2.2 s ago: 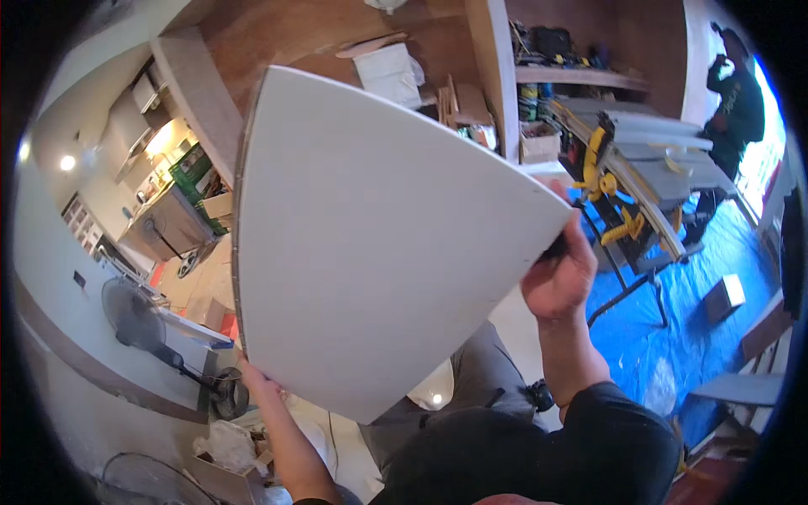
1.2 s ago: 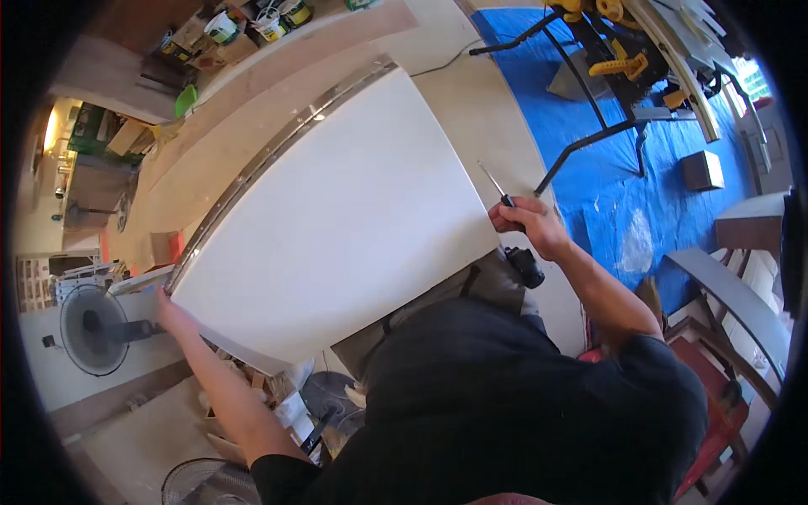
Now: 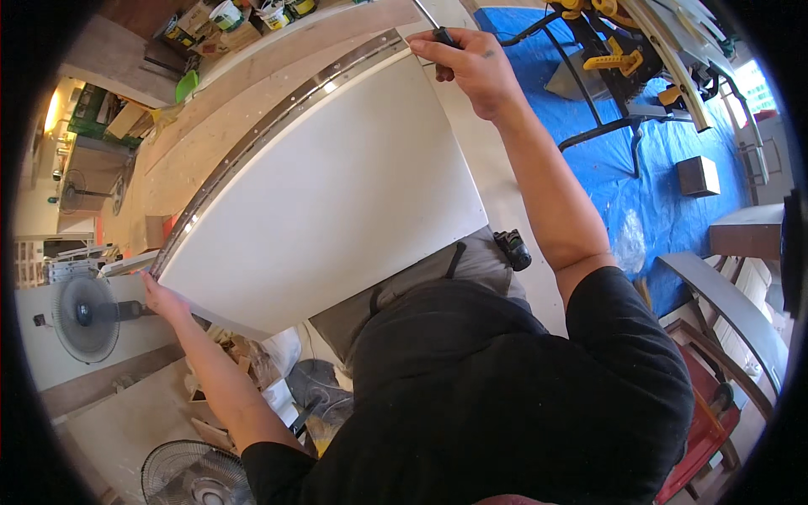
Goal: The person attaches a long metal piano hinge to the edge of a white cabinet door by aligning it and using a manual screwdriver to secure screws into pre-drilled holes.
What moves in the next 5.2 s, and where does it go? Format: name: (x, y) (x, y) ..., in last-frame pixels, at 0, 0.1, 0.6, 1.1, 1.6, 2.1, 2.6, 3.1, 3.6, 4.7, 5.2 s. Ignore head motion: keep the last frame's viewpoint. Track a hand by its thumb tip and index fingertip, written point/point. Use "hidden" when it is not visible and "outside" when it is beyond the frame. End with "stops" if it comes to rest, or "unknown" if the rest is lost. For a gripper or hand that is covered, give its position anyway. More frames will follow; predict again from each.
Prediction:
white cabinet door with piano hinge: (331, 196) (330, 196) (329, 200) (320, 201) (281, 239) (274, 249) (273, 250) (283, 244) (333, 205) stops
black-handled screwdriver: (438, 30) (438, 31) (446, 31) (446, 34) (492, 22) (483, 13) (482, 19) (490, 44) (453, 37) (441, 41) (458, 50)
left hand: (141, 272)/(148, 265) (140, 273)/(148, 264) (144, 286)/(152, 272) (154, 300)/(160, 282) (157, 312)/(153, 283) (163, 321)/(157, 295) (161, 325)/(161, 304) (167, 324)/(165, 312) (164, 327)/(163, 305) (162, 300)/(164, 287) (153, 300)/(159, 281)
right hand: (413, 46)/(410, 47) (415, 47)/(410, 47) (424, 51)/(412, 45) (431, 50)/(417, 45) (480, 20)/(465, 14) (474, 15)/(452, 10) (476, 22)/(455, 16) (484, 34)/(462, 20) (438, 54)/(420, 43) (417, 89)/(398, 60) (435, 70)/(418, 64)

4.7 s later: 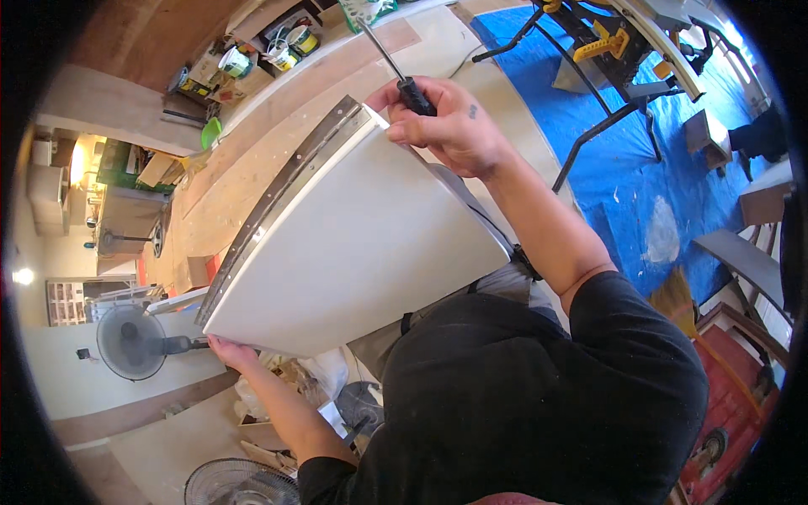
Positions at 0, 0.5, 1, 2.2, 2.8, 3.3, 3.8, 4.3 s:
black-handled screwdriver: (404, 82) (425, 84) (410, 87) (454, 126) (486, 127) (474, 123) (483, 148) (487, 151)
left hand: (209, 334)/(210, 323) (200, 334)/(205, 318) (198, 333)/(203, 319) (200, 319)/(209, 314) stops
right hand: (390, 134)/(372, 108) (407, 109)/(394, 106) (402, 103)/(420, 106) (435, 142)/(433, 139) (485, 118)/(465, 126) (465, 128)/(460, 134) (454, 149)/(451, 160) (460, 147)/(452, 156)

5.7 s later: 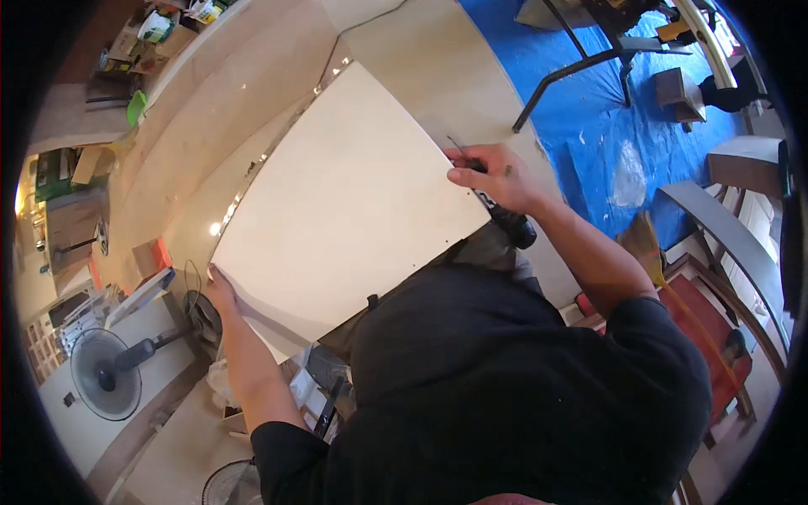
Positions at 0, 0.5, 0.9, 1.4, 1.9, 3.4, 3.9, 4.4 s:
white cabinet door with piano hinge: (341, 208) (351, 203) (343, 210) (343, 212) (343, 213) (326, 192) (338, 194) (305, 165)
black-handled screwdriver: (470, 158) (464, 156) (481, 167) (497, 190) (495, 156) (384, 56) (378, 55) (376, 45)
left hand: (209, 264)/(213, 274) (297, 204)/(274, 177) (447, 231)/(427, 172) (445, 230)/(427, 172) (447, 231)/(427, 174) (449, 240)/(431, 181) (342, 82)/(319, 78) (305, 70)/(255, 91)
right hand: (449, 176)/(443, 156) (447, 176)/(443, 164) (463, 194)/(465, 185) (486, 219)/(489, 216) (472, 172)/(476, 181) (361, 76)/(360, 69) (358, 74)/(356, 65) (337, 66)/(333, 62)

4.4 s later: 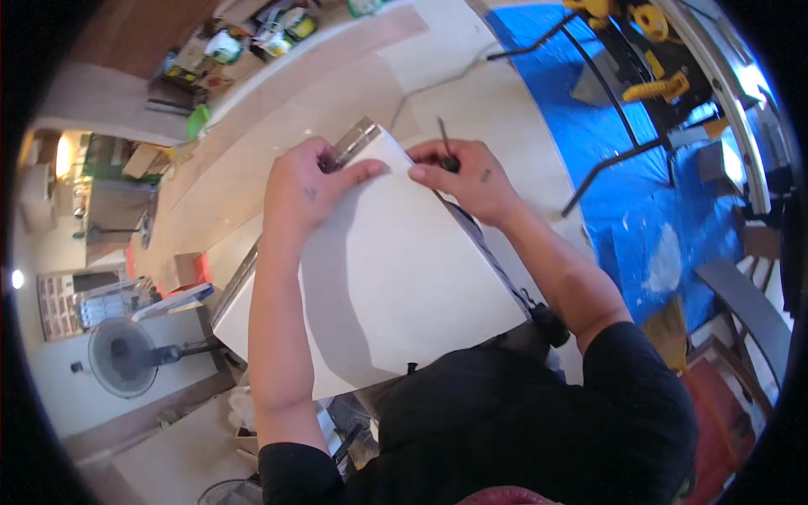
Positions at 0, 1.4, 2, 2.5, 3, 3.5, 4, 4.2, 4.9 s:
white cabinet door with piano hinge: (372, 265) (343, 403) (335, 393) (317, 315) (318, 340) (333, 335) stops
black-handled screwdriver: (448, 155) (469, 291) hidden hidden hidden (446, 216) (474, 211) (472, 207) (478, 184)
left hand: (381, 173)/(329, 179) (321, 404)/(275, 374) (328, 393)/(290, 365) (359, 300)/(335, 266) (283, 308)/(285, 296) (307, 310)/(275, 292) (307, 308)/(266, 297) (307, 313)/(265, 298) (302, 306)/(265, 297)
right hand: (411, 175)/(406, 164) (417, 336)/(419, 286) (453, 191)/(432, 159) (533, 95)/(505, 87) (472, 147)/(463, 143) (389, 237)/(418, 218) (418, 219)/(400, 196) (406, 225)/(377, 191) (411, 217)/(386, 192)

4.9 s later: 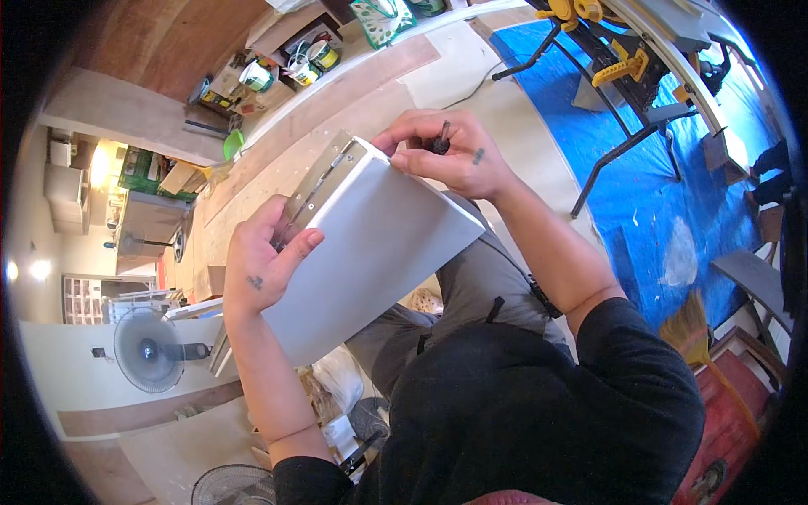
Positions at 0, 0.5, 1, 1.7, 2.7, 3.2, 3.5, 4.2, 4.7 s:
white cabinet door with piano hinge: (343, 259) (343, 259) (342, 261) (338, 265) (349, 245) (347, 240) (347, 242) (327, 298) (316, 274)
black-handled screwdriver: (442, 141) (438, 136) (433, 125) (419, 106) (462, 150) (505, 200) (504, 208) (495, 145) (484, 94)
left hand: (321, 232)/(295, 230) (322, 235)/(293, 232) (324, 237)/(295, 236) (326, 240)/(297, 239) (311, 206)/(296, 202) (312, 208)/(297, 200) (311, 201)/(301, 196) (278, 229)/(252, 204) (262, 354)/(267, 345)
right hand: (397, 164)/(381, 152) (391, 158)/(376, 144) (382, 145)/(372, 141) (370, 134)/(373, 142) (429, 154)/(421, 166) (486, 187)/(475, 201) (483, 201)/(474, 210) (448, 131)/(443, 118) (449, 105)/(446, 114)

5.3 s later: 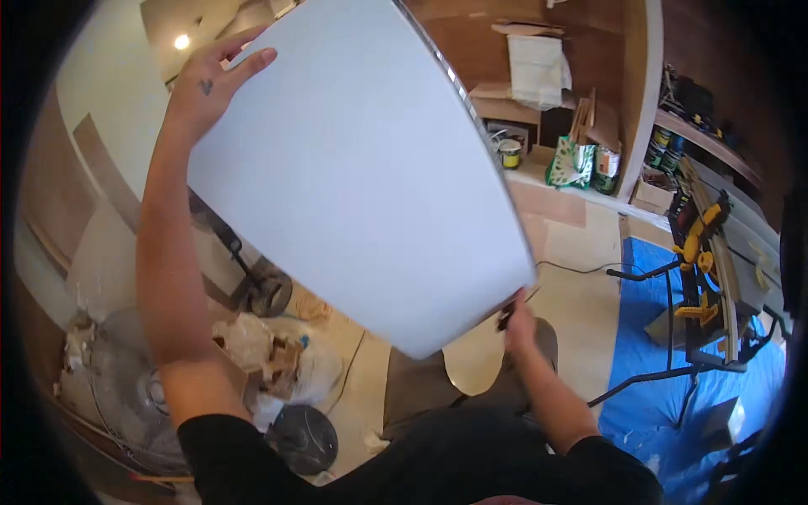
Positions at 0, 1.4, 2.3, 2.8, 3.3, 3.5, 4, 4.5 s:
white cabinet door with piano hinge: (366, 177) (372, 215) (368, 232) (369, 230) (372, 219) (369, 218) (369, 229) (373, 233)
black-handled screwdriver: (509, 311) (461, 360) (465, 365) (463, 362) (469, 354) stops
left hand: (272, 57)/(258, 37) (302, 138)/(314, 85) (304, 113)/(293, 78) (297, 112)/(291, 81) (309, 132)/(310, 94) (315, 125)/(307, 100) (415, 96)/(431, 66) (418, 95)/(419, 80)
right hand: (523, 288)/(507, 306) (467, 336)/(450, 344) (462, 341)/(451, 346) (469, 338)/(457, 342) (479, 332)/(466, 335) stops

